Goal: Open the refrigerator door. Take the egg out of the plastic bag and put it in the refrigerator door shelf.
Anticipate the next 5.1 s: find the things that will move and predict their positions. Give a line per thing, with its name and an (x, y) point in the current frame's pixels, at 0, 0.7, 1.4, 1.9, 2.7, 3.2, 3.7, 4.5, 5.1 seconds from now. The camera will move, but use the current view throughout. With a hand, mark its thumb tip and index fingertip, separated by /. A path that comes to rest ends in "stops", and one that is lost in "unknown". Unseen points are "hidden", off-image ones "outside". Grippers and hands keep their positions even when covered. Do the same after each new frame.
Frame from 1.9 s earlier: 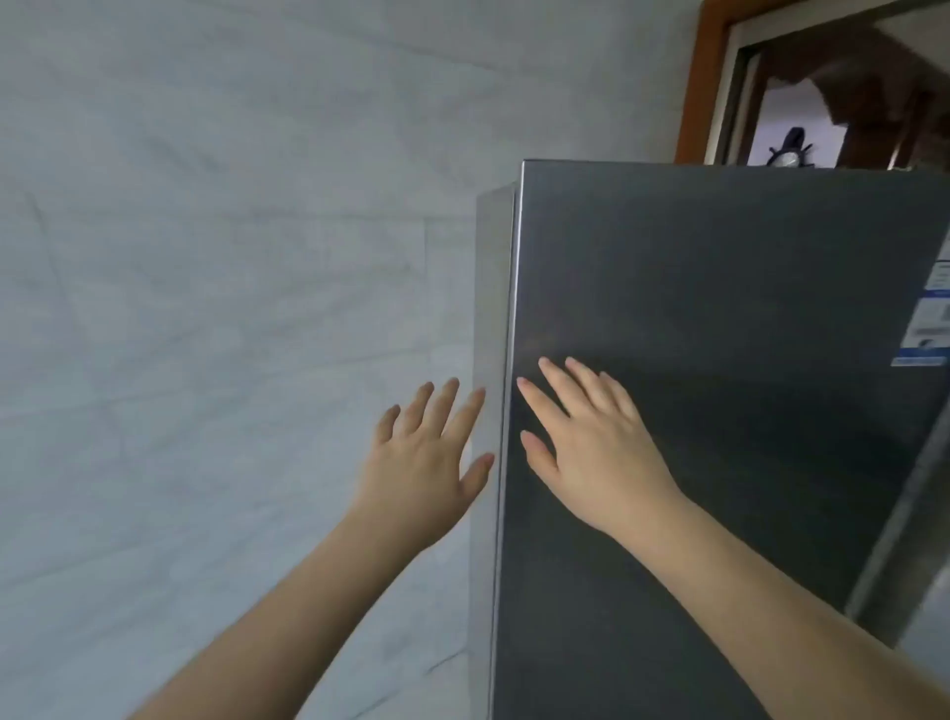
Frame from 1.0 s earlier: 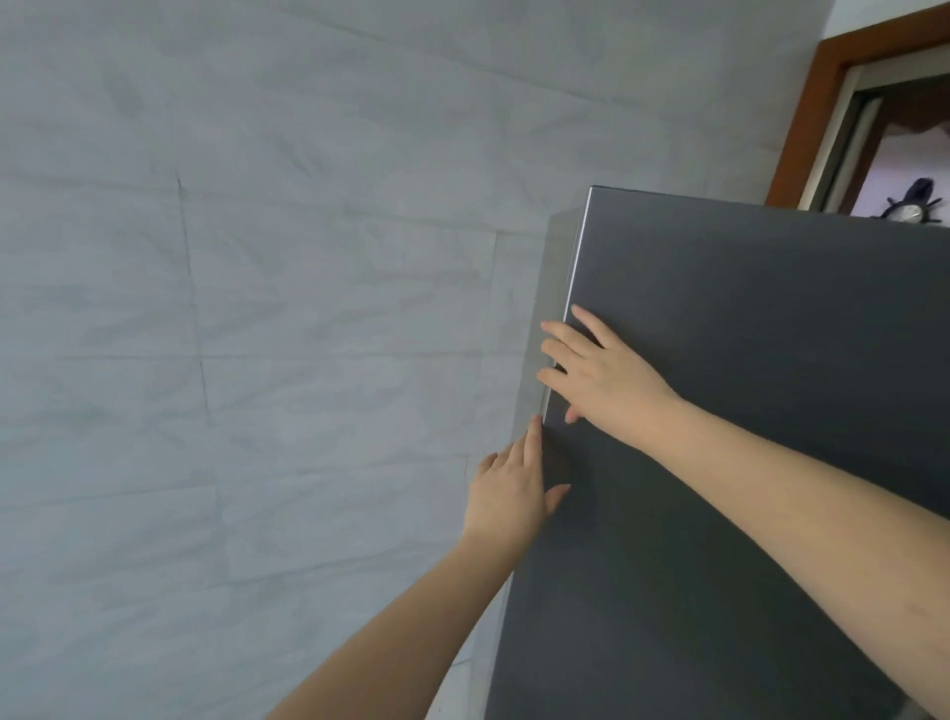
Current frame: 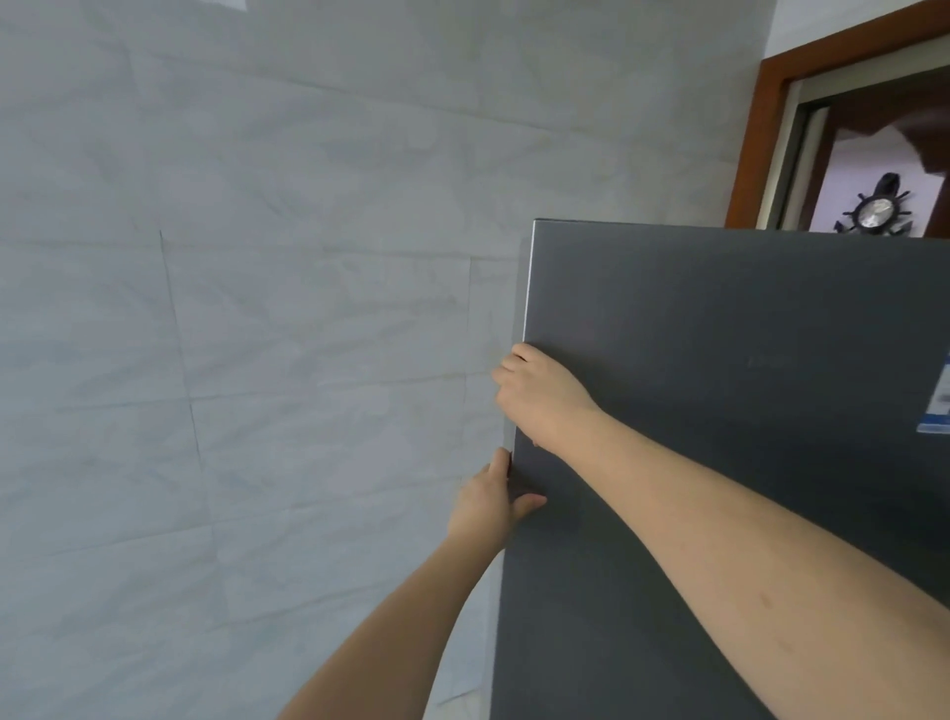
gray refrigerator door: (720, 475) (756, 651) outside outside outside outside stops
left hand: (540, 494)/(507, 482) (628, 672)/(588, 640) outside/(906, 628) outside outside outside outside outside outside
right hand: (534, 405)/(525, 405) (655, 563)/(604, 510) outside unknown

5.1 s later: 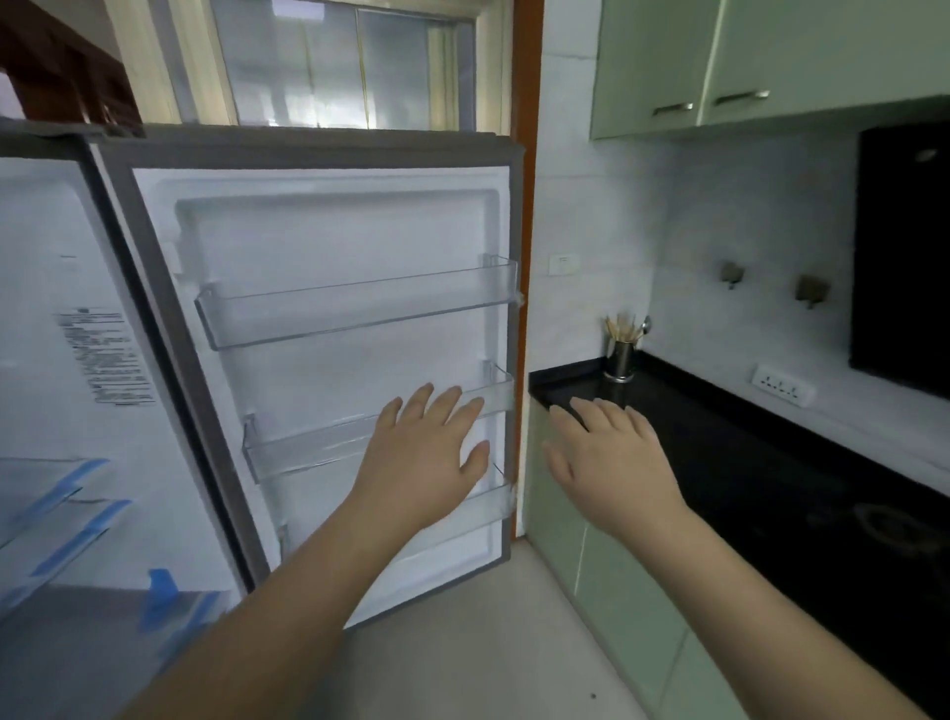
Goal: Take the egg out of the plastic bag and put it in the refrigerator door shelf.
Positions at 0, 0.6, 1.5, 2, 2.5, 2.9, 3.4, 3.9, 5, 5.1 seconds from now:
left hand: (484, 437)/(481, 389) outside unknown
right hand: (551, 435)/(553, 404) outside unknown

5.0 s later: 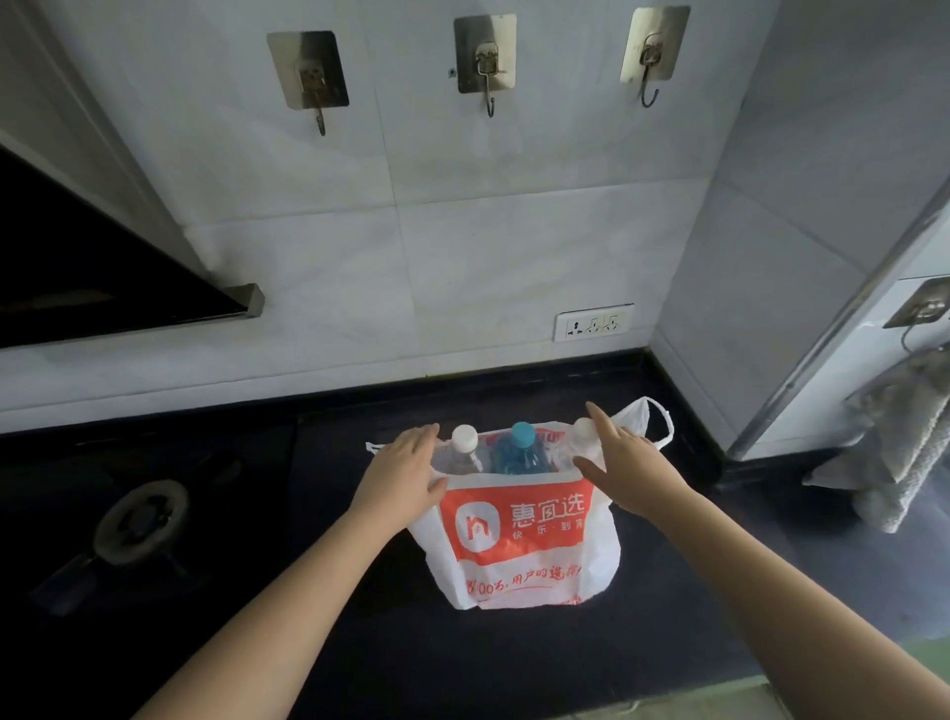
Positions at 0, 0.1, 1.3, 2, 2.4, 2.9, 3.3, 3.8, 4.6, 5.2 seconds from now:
white and red plastic bag: (517, 527) (518, 530) (524, 560) (523, 577) (527, 580) (529, 592) (531, 590) (539, 568) stops
red food packet: hidden hidden hidden (520, 552) (520, 552) (520, 552) (520, 552) (529, 562) (535, 603) (542, 607)
left hand: (449, 472)/(438, 414) (451, 475)/(439, 423) (460, 538)/(444, 487) (462, 581)/(464, 559) (463, 608)/(475, 579) (468, 618)/(469, 616) (493, 588)/(497, 567) (512, 555)/(523, 527) (526, 563)/(529, 554) (527, 578)/(528, 529)
right hand: (573, 459)/(590, 402) (577, 461)/(599, 408) (593, 527)/(594, 493) (585, 559)/(586, 546) (599, 593)/(599, 588) (601, 606)/(622, 617) (580, 592)/(570, 556) (551, 568)/(539, 541) (555, 563)/(558, 570) (572, 546)/(557, 525)

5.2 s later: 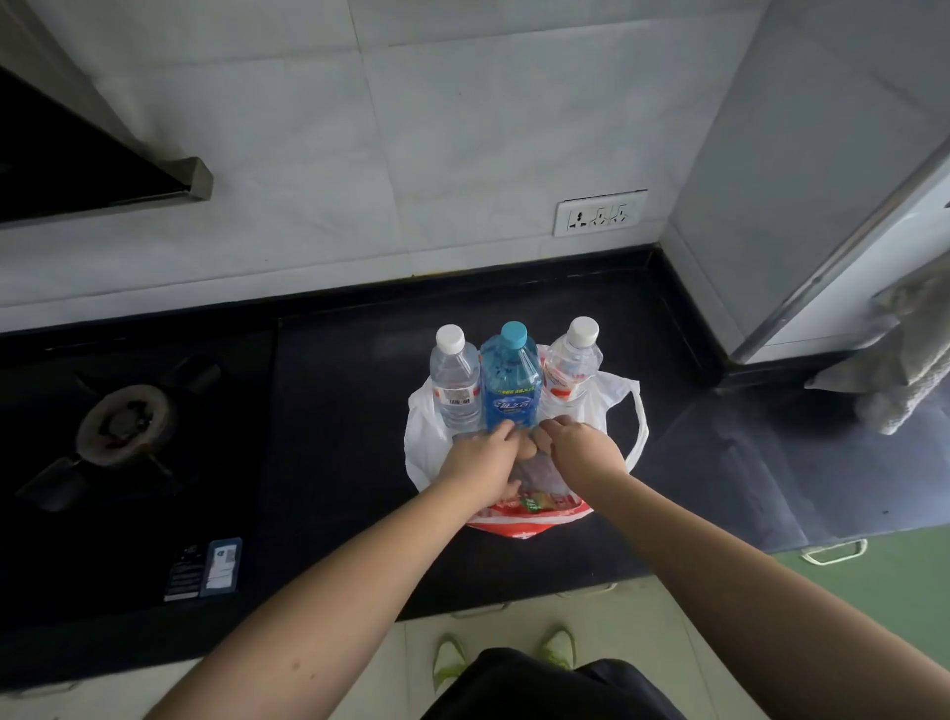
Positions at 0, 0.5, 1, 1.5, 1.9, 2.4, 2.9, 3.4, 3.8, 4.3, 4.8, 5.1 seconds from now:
light brown egg: (524, 448) (525, 458) (514, 456) (480, 438) (449, 434) (336, 452) (286, 523) outside outside hidden hidden hidden
light brown egg: (543, 438) (541, 441) (538, 449) (546, 432) (558, 447) (468, 470) (442, 495) (411, 592) outside hidden hidden hidden
red food packet: (530, 505) (509, 502) (509, 502) (509, 502) (509, 502) (509, 502) (509, 502) (509, 502) (509, 502) hidden hidden hidden
left hand: (516, 478)/(518, 432) (506, 466)/(507, 438) (493, 464)/(502, 440) (494, 446)/(482, 415) (444, 420)/(463, 405) (330, 423)/(366, 414) (281, 497)/(312, 473) outside/(211, 664) outside unknown
right hand: (563, 449)/(549, 428) (532, 459)/(541, 433) (543, 465)/(536, 430) (541, 434)/(543, 411) (561, 427)/(540, 415) (468, 427)/(451, 421) (424, 466)/(400, 444) (382, 556)/(353, 544) outside unknown

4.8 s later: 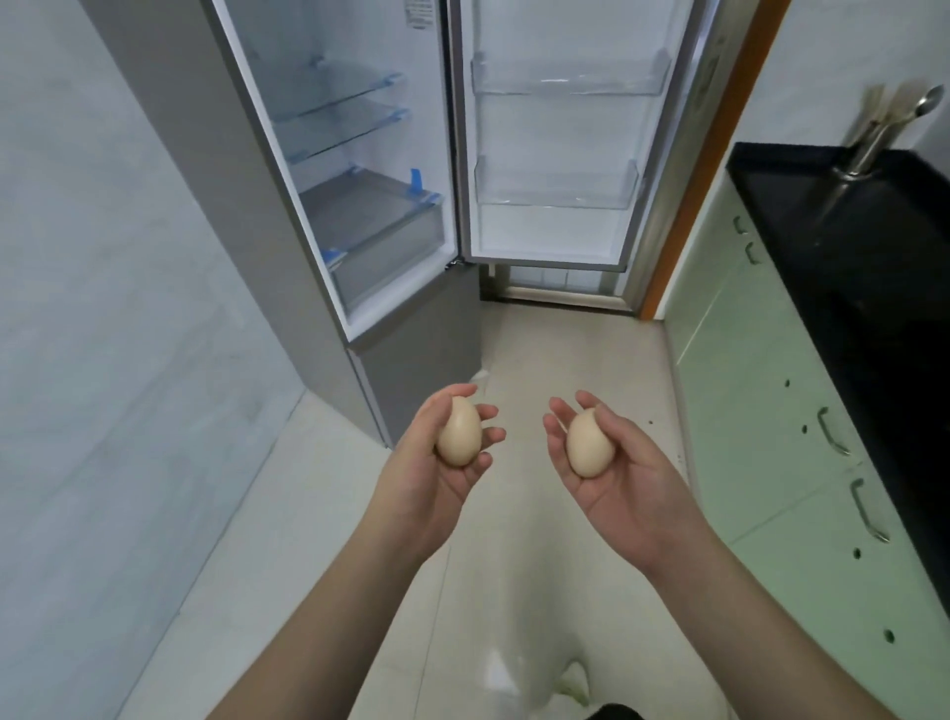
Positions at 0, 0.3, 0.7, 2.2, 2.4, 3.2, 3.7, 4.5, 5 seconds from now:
light brown egg: (459, 432) (516, 328) (539, 244) (539, 45) (534, 37) (538, 43) (540, 63) (547, 71) (545, 72)
light brown egg: (589, 442) (616, 348) (617, 274) (596, 53) (592, 47) (571, 49) (567, 75) stops
left hand: (451, 395)/(478, 391) (508, 306)/(531, 297) (530, 227)/(549, 219) (534, 36)/(546, 30) (530, 34)/(541, 22) (545, 50)/(549, 44) (540, 75)/(546, 69) (552, 82)/(546, 82) (548, 78)/(544, 75)
right hand: (591, 406)/(571, 393) (620, 316)/(598, 310) (626, 243)/(603, 240) (600, 28)/(585, 30) (595, 27)/(578, 24) (560, 52)/(561, 43) (555, 82)/(560, 72) (561, 74)/(564, 64) (560, 66)/(566, 70)

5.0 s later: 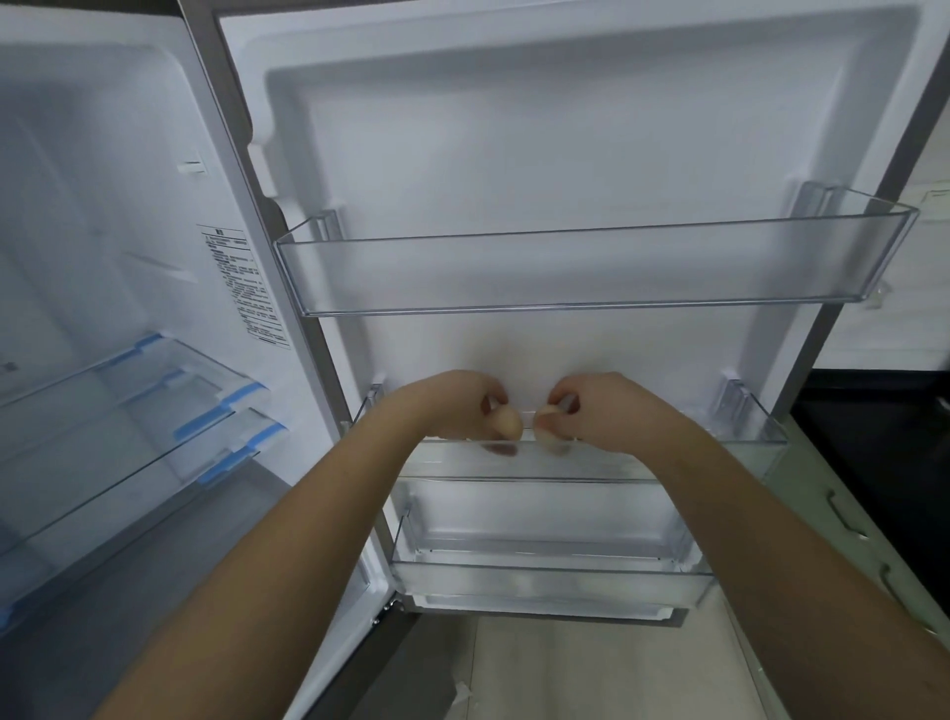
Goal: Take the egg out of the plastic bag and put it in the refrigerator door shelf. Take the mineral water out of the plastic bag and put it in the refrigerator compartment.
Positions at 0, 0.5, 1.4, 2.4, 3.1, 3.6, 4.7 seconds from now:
left hand: (513, 436)/(505, 409) (516, 404)/(513, 374) (521, 567)/(497, 455) outside unknown
right hand: (534, 418)/(547, 408) (551, 415)/(561, 389) (562, 542)/(563, 464) outside unknown

